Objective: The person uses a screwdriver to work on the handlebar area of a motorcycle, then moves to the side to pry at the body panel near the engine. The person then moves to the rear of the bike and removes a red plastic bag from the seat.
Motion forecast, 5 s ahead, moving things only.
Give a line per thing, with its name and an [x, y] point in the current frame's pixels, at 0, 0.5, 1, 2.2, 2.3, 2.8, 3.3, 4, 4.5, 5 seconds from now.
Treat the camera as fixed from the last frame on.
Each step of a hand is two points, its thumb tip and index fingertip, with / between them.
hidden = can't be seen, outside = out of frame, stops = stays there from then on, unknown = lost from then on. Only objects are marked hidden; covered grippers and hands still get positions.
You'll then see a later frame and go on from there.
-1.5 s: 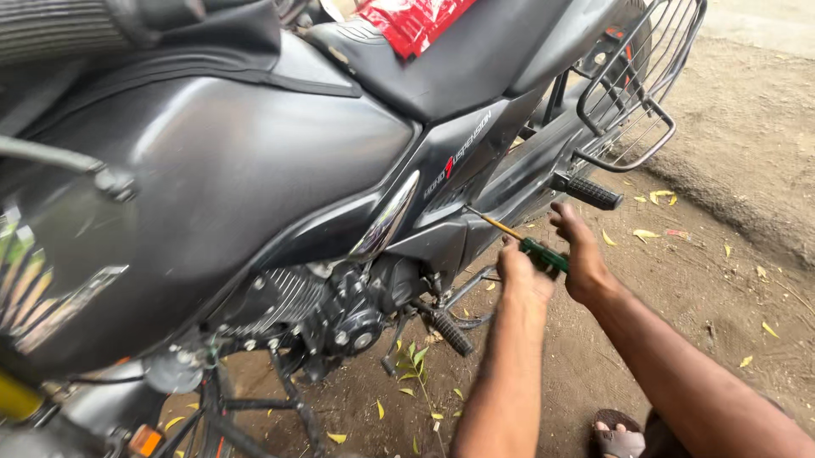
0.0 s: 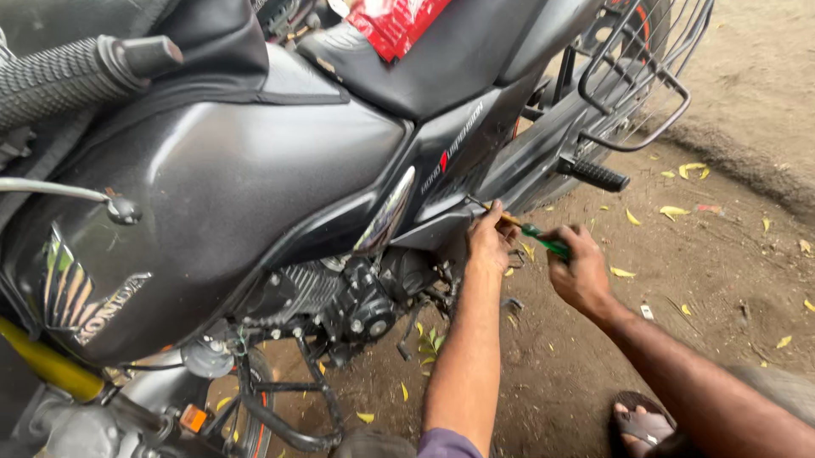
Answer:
green-handled screwdriver with yellow shaft: [523, 228] [522, 233] [526, 233] [542, 221] [531, 218] [522, 231] [521, 232] [567, 193] [570, 132] [560, 115]
left hand: [498, 203]/[504, 208] [494, 210]/[497, 206] [490, 212]/[493, 205] [463, 201]/[473, 184] [464, 202]/[476, 191] [495, 209]/[500, 210] [492, 208]/[497, 201] [480, 203]/[493, 200] [453, 106]/[431, 48] [445, 101]/[443, 95]
right hand: [547, 240]/[544, 231] [560, 237]/[554, 236] [564, 241]/[550, 242] [573, 239]/[554, 216] [559, 234]/[544, 215] [541, 238]/[538, 228] [553, 235]/[550, 230] [598, 203]/[588, 191] [599, 151]/[595, 134] [585, 135]/[578, 123]

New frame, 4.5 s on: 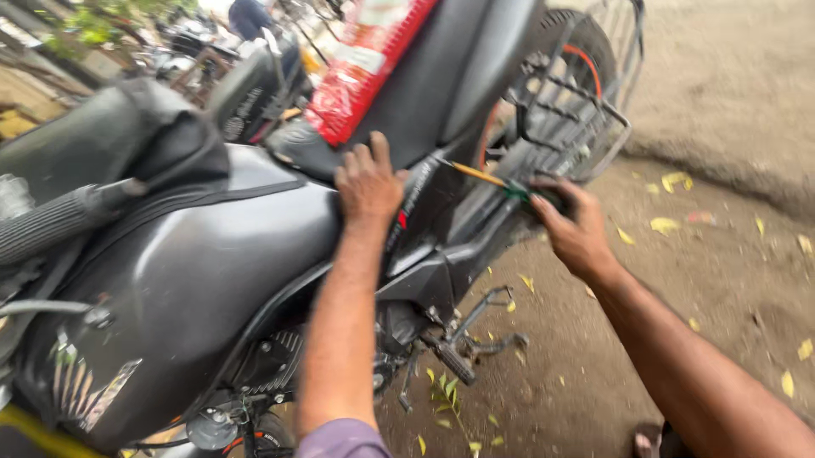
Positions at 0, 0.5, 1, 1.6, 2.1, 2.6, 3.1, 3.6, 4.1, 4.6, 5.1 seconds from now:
green-handled screwdriver with yellow shaft: [506, 184] [494, 170] [490, 171] [506, 171] [513, 162] [500, 176] [442, 196] [452, 211] [433, 213] [437, 197] [443, 204]
left hand: [404, 173]/[373, 131] [397, 170]/[394, 165] [406, 174]/[378, 123] [411, 169]/[398, 158] [409, 166]/[394, 168] [405, 168]/[388, 156] [385, 175]/[381, 173] [393, 172]/[382, 176] [383, 181]/[370, 174] [381, 176]/[366, 178] [387, 176]/[371, 176]
right hand: [534, 198]/[529, 183] [519, 186]/[513, 175] [509, 181]/[508, 168] [524, 189]/[521, 173] [523, 181]/[520, 166] [514, 194]/[507, 183] [442, 228]/[436, 205] [465, 244]/[455, 230] [443, 247]/[436, 219] [439, 232]/[431, 202] [443, 217]/[443, 195]

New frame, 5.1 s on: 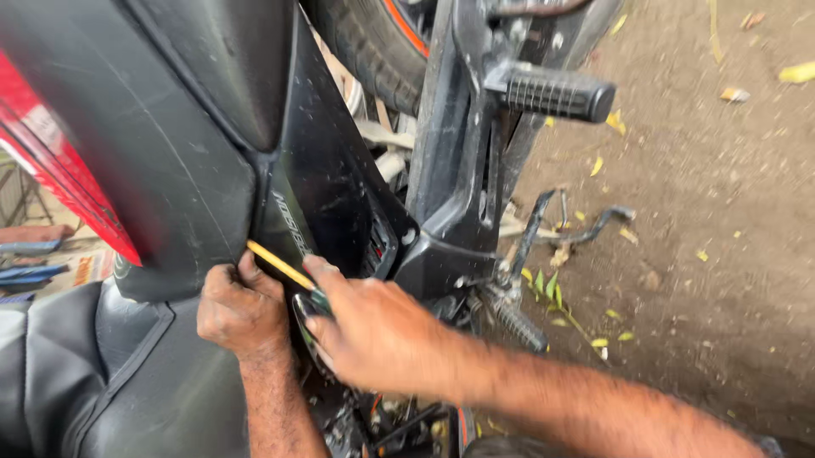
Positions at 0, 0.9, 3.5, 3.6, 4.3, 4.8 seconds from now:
green-handled screwdriver with yellow shaft: [311, 288] [294, 179] hidden hidden hidden outside
left hand: [248, 248]/[227, 268] [247, 264]/[233, 252] outside outside outside outside
right hand: [312, 324]/[313, 255] [266, 215]/[264, 170] unknown

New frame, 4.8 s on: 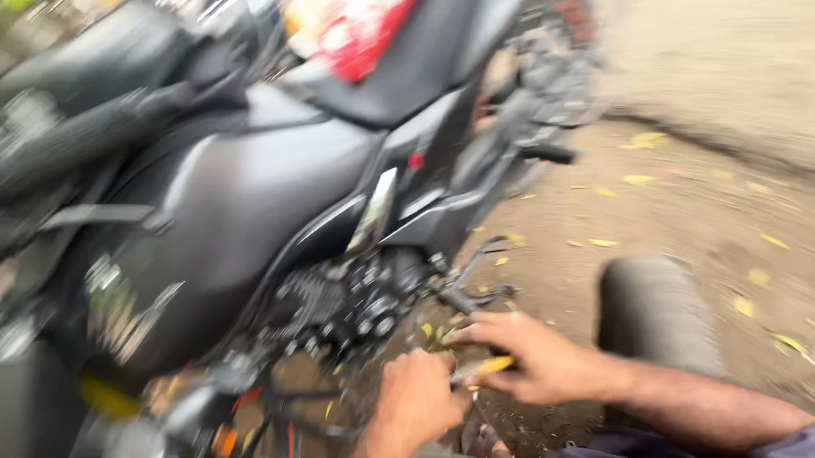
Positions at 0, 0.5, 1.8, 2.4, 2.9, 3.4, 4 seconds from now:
green-handled screwdriver with yellow shaft: [494, 365] [604, 227] outside outside outside outside outside
red Honda plastic parts bag: [367, 32] [367, 32] [367, 32] [367, 32] [367, 32] outside outside
key with orange-brown fob: [458, 375] [605, 265] hidden outside outside outside outside
left hand: [469, 386]/[449, 384] [556, 233]/[533, 213] [376, 30]/[367, 27] [343, 50]/[334, 62] [351, 54]/[350, 51] [383, 27]/[377, 27] [394, 28]/[381, 26]
right hand: [478, 380]/[457, 344] [580, 246]/[575, 229] outside outside outside outside outside

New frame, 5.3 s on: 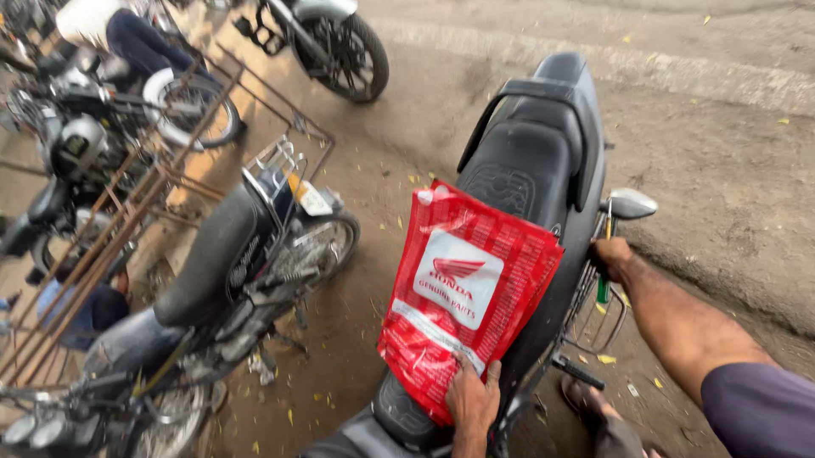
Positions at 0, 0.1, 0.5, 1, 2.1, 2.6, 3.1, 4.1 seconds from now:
green-handled screwdriver with yellow shaft: [606, 248] [603, 245] [600, 245] [603, 250] [567, 162] hidden hidden [615, 32]
red Honda plastic parts bag: [461, 293] [458, 286] [467, 267] [467, 267] [467, 267] [472, 258] [469, 260] [464, 240]
black motorcycle seat: [497, 242] [497, 242] [497, 242] [499, 238] [504, 197] [517, 210] [510, 203] [514, 177]
left hand: [498, 356]/[453, 348] [488, 357]/[452, 353] [514, 179]/[525, 180] [546, 119]/[540, 122] [505, 81]/[506, 77] [439, 371]/[430, 396] [407, 398]/[426, 412] [401, 384]/[411, 405]
right hand: [588, 232]/[588, 240] [587, 245]/[588, 250] [579, 239]/[588, 249] [574, 243]/[578, 250] [534, 180]/[542, 167] unknown

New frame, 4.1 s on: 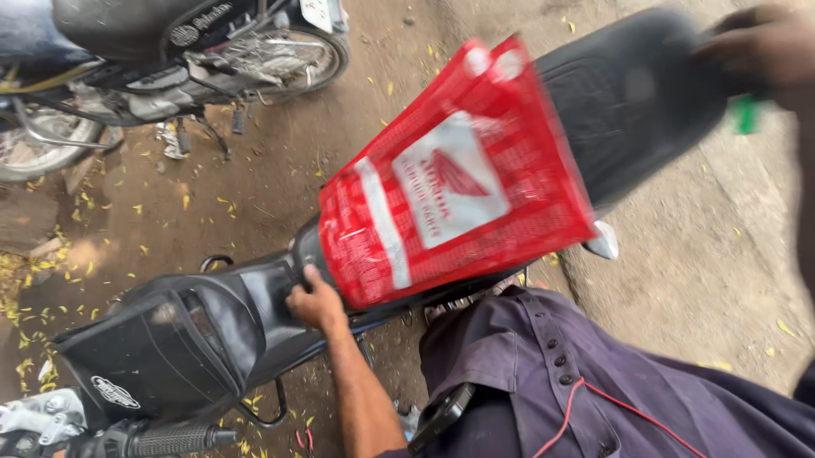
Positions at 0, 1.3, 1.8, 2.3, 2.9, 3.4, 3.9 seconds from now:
green-handled screwdriver with yellow shaft: [745, 102] hidden hidden hidden outside [488, 424] [486, 387]
red Honda plastic parts bag: [448, 181] hidden hidden [579, 373] outside [471, 390] [449, 344]
black motorcycle seat: [535, 159] [501, 212] [445, 243] hidden hidden hidden hidden
left hand: [311, 267]/[310, 286] [414, 260]/[399, 258] [391, 324]/[389, 318] outside outside [372, 420]/[366, 415] [429, 357]/[430, 361]

